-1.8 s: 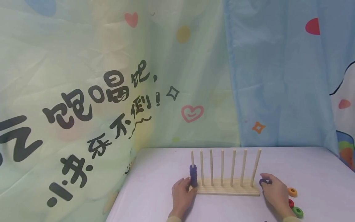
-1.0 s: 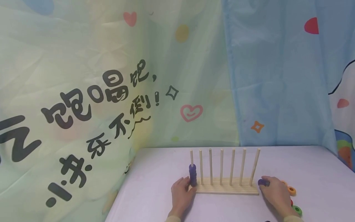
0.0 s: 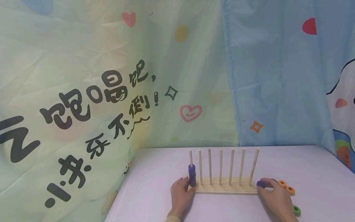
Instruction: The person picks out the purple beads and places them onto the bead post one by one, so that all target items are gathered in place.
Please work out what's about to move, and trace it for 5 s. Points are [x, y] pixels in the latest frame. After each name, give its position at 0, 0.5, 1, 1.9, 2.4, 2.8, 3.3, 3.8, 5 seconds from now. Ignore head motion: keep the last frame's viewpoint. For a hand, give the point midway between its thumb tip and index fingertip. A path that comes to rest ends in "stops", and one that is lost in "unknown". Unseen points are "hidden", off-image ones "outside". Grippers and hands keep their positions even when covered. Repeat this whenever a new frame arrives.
purple ring bead: [261, 184] [260, 188] [255, 191] [238, 194] [222, 197] [215, 198] [211, 186] [207, 174] [195, 150]
right hand: [262, 181] [259, 184] [255, 186] [238, 191] [223, 195] [217, 195] [213, 182] [209, 172] [198, 150]

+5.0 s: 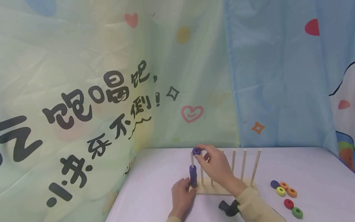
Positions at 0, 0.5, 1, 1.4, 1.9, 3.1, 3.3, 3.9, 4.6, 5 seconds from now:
purple ring bead: [196, 151] [195, 148] [192, 149] [193, 152] [192, 164] stops
right hand: [200, 151] [198, 147] [195, 148] [195, 151] [198, 150] [219, 173] [221, 176] [234, 183] [254, 185] [266, 186]

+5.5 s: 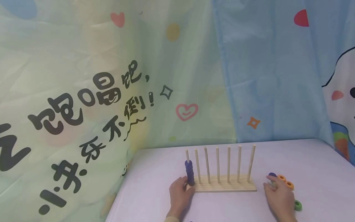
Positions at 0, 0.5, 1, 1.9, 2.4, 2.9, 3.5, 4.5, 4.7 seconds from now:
purple ring bead: [272, 176] [272, 176] [272, 175] [264, 177] [267, 177] [267, 179] [261, 183] [245, 190] [240, 191]
right hand: [269, 178] [274, 174] [274, 171] [266, 174] [269, 174] [268, 176] [261, 179] [245, 186] [241, 188]

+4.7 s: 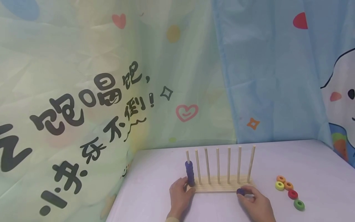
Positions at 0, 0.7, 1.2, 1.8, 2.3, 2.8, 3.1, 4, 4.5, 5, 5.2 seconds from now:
purple ring bead: [241, 192] [230, 197] [220, 201] [215, 193] [205, 178] [198, 170] [195, 163] [191, 150] [188, 148] stops
right hand: [242, 189] [231, 193] [221, 198] [216, 189] [207, 176] [201, 167] [198, 161] [194, 148] [192, 146] stops

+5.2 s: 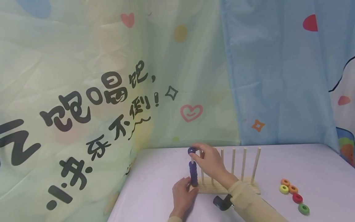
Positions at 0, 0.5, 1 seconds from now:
purple ring bead: [192, 150] [192, 160] [192, 160]

